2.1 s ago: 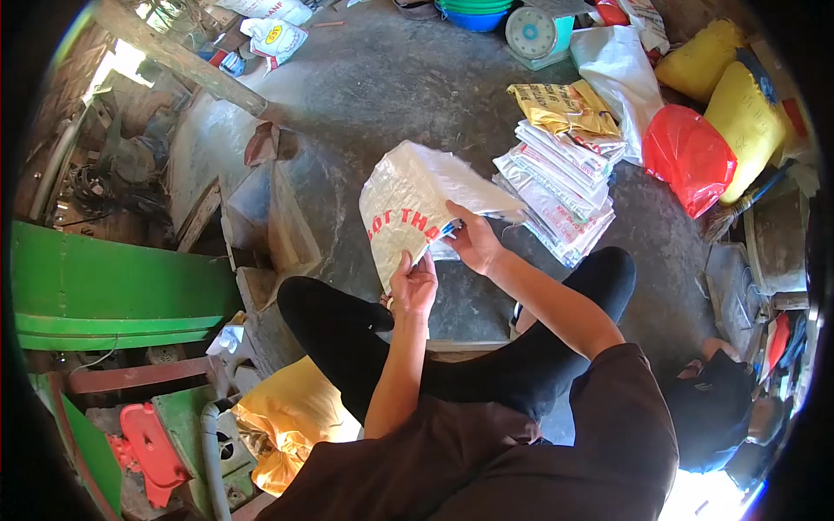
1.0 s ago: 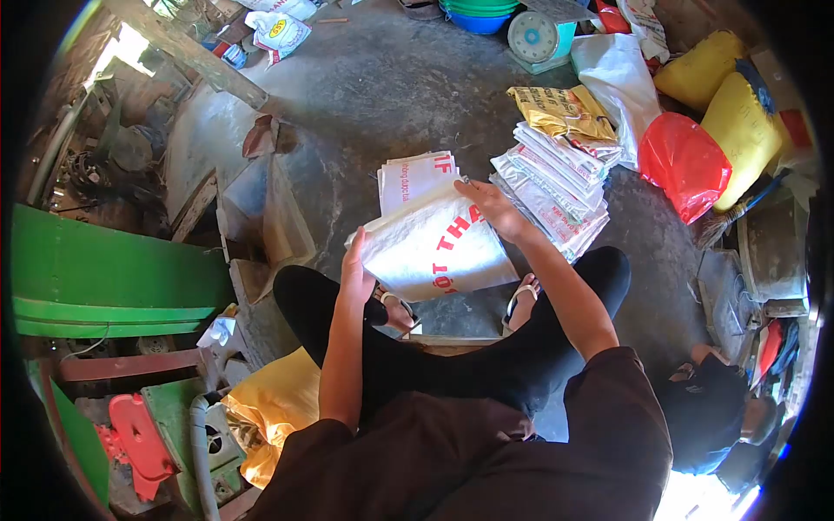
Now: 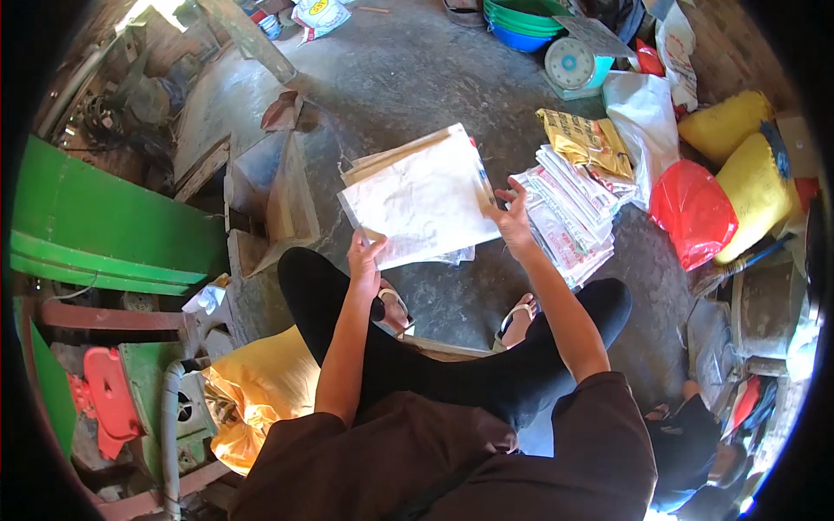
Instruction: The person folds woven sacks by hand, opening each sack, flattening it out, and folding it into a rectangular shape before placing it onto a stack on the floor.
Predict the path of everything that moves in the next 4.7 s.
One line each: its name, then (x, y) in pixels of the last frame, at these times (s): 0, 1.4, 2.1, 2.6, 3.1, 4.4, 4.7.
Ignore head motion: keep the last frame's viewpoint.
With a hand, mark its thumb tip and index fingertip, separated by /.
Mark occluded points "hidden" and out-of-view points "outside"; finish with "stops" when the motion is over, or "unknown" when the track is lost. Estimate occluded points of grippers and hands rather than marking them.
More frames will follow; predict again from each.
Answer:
white woven sack with red lettering and blue trim: (420, 198) (428, 230) (434, 185) (424, 193) stops
white woven sack printed 552SF: (560, 224) (560, 224) (560, 224) (560, 224) (555, 223) (419, 242) (399, 252)
left hand: (385, 239)/(378, 227) (404, 249)/(405, 247) (394, 222)/(383, 217) (419, 234)/(419, 242) (444, 251)/(444, 240) (413, 208)/(422, 202) (413, 211)/(426, 204)
right hand: (483, 208)/(510, 183) (472, 227)/(469, 229) (463, 217)/(473, 214) (560, 250)/(551, 253) (574, 249)/(576, 259) (483, 252)/(519, 236) (452, 246)/(446, 219)

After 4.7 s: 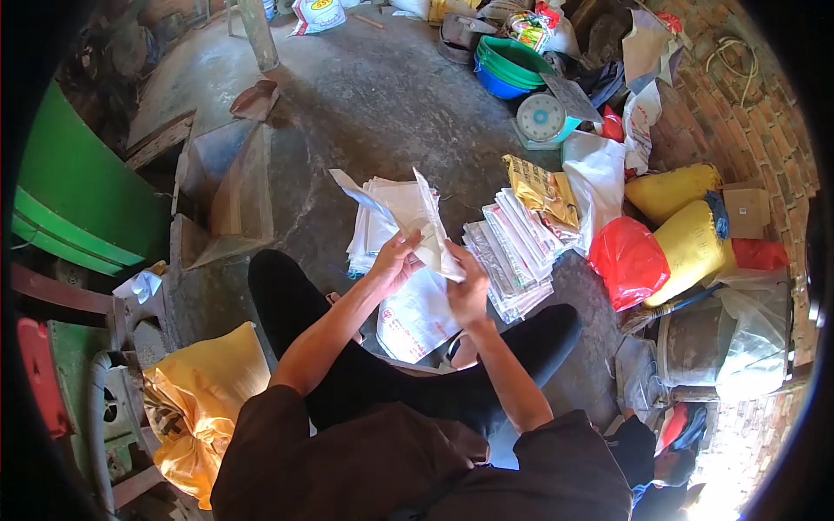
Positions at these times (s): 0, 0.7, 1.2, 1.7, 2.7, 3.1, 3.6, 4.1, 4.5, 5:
white woven sack printed 552SF: (417, 267) (411, 275) (446, 252) (522, 194) (561, 137) (575, 150) (442, 230) (335, 210) (342, 236) (450, 210)
left hand: (417, 231)/(424, 226) (416, 264)/(427, 257) (356, 206)/(360, 198) (358, 106)/(344, 94) outside (351, 98)/(355, 93) (317, 150)/(331, 153) (247, 66)/(264, 68) (209, 112)/(226, 109) (267, 137)/(259, 136)
right hand: (448, 269)/(451, 243) (432, 291)/(435, 234) (553, 233)/(558, 225) (716, 164)/(713, 152) unknown

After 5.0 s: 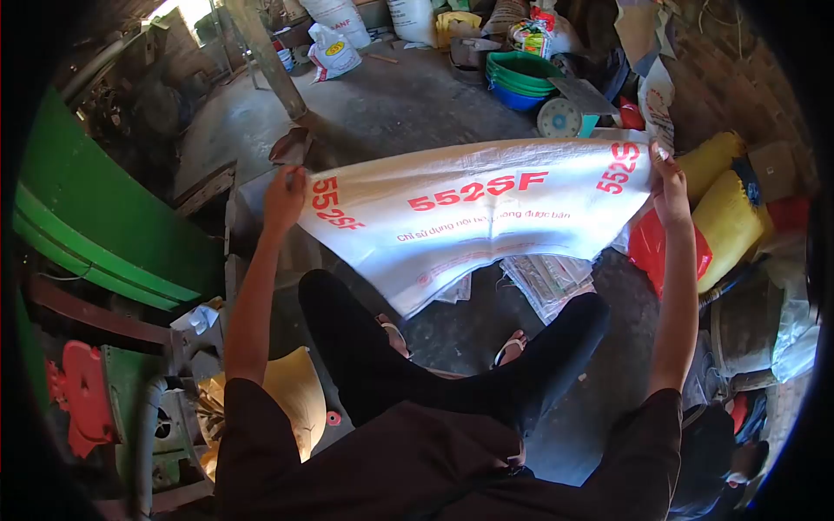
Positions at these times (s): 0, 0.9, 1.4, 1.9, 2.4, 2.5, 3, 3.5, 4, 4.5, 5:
white woven sack printed 552SF: (469, 215) (526, 191) (540, 254) (534, 300) (503, 255) (501, 270) (493, 289) (511, 265) (471, 219) (453, 225) (452, 232)
left hand: (304, 172)/(298, 173) (359, 114)/(367, 103) (369, 275)/(368, 265) (404, 316)/(400, 311) (367, 190)/(364, 187) (388, 215)/(382, 211) (432, 343)/(426, 340) (450, 230)/(445, 226) (480, 225)/(474, 216) (497, 245)/(494, 234) (495, 259)/(499, 232)
right hand: (656, 149)/(647, 148) (718, 152)/(713, 151) (714, 279)/(711, 271) (660, 289)/(666, 285) (659, 235)/(662, 232) (655, 256)/(658, 252) (586, 361)/(589, 361) (576, 214)/(581, 213) (495, 222)/(489, 213) (498, 242)/(489, 235) (497, 236)/(495, 225)

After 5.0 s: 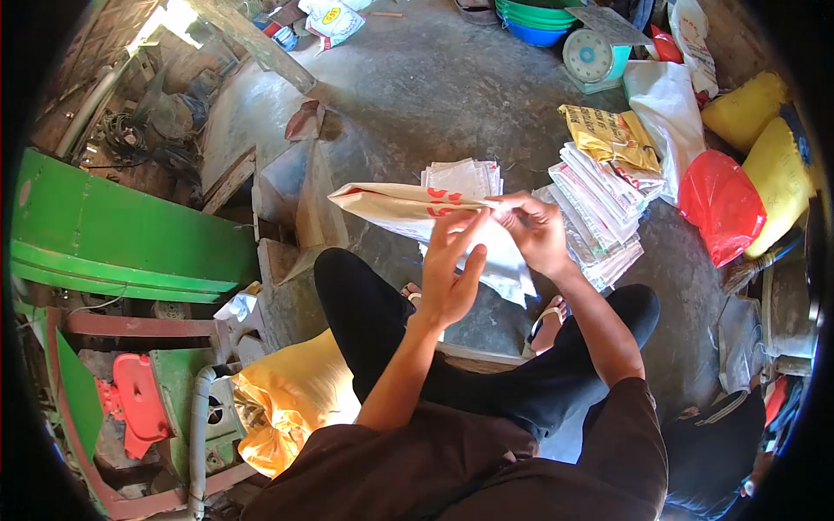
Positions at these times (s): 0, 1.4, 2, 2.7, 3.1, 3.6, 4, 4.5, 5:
white woven sack printed 552SF: (430, 219) (532, 240) (498, 210) (476, 191) (442, 216) (485, 226) (489, 226) (468, 225) (471, 245)
left hand: (486, 250)/(488, 215) (450, 293)/(445, 285) (379, 231)/(363, 213) (417, 201)/(416, 192) (355, 174)/(352, 168) (400, 226)/(389, 201) (404, 219)/(382, 198) (421, 207)/(415, 198) (437, 245)/(430, 206)
right hand: (493, 215)/(491, 200) (580, 149)/(576, 148) (594, 139)/(589, 134) (603, 143)/(579, 133) (506, 217)/(495, 204) (544, 190)/(546, 179) (553, 175)/(562, 154) (521, 194)/(541, 155) (500, 222)/(496, 211)

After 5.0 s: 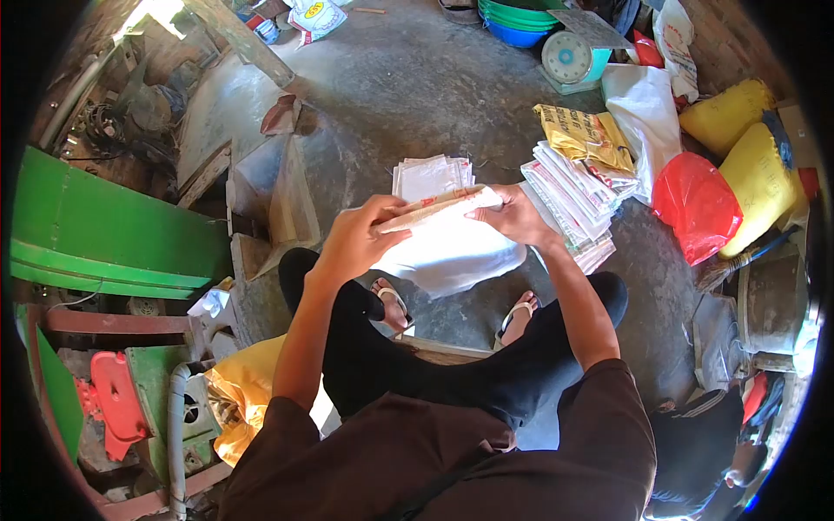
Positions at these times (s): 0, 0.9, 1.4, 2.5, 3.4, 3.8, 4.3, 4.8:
white woven sack printed 552SF: (440, 237) (435, 223) (447, 238) (411, 211) (432, 183) (435, 196) stops
left hand: (407, 235)/(400, 196) (353, 170)/(358, 166) (390, 228)/(406, 233) (437, 235)/(423, 205) (392, 201)/(382, 191) (397, 245)/(379, 241) (432, 271)/(432, 263) (444, 261)/(450, 248)
right hand: (469, 214)/(466, 203) (491, 169)/(484, 158) (476, 194)/(474, 186) (447, 209)/(434, 209) (469, 185)/(473, 180) (482, 221)/(499, 222) (567, 249)/(567, 255) (592, 227)/(594, 230)

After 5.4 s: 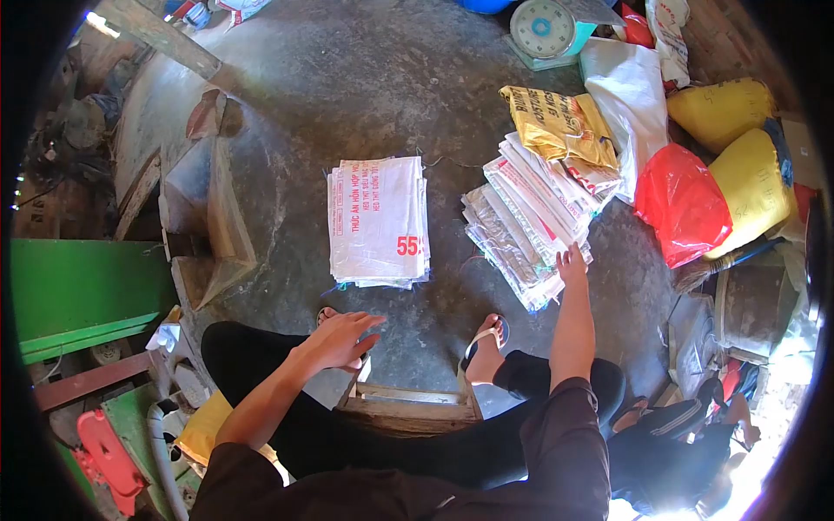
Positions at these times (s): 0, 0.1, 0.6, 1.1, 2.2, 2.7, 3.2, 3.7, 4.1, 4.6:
white woven sack printed 550SF: (533, 208) (533, 208) (534, 212) (524, 208) (435, 285) (387, 236) (340, 237) (368, 225) (439, 251) (423, 242)
left hand: (375, 339)/(383, 318) (375, 340)/(382, 320) (375, 338)/(378, 318) (382, 339)/(384, 318) (397, 354)/(386, 317) (288, 305)/(299, 279) (101, 339)/(112, 289) (110, 338)/(126, 286) (278, 365)/(312, 347) (322, 373)/(364, 336)
right hand: (575, 240)/(571, 243) (578, 231)/(572, 233) (569, 240)/(569, 245) (573, 211)/(571, 221) (385, 400)/(381, 397) (436, 291)/(430, 272) (625, 193)/(670, 183) (606, 230)/(633, 203) (533, 255)/(534, 226) (537, 240)/(529, 213)

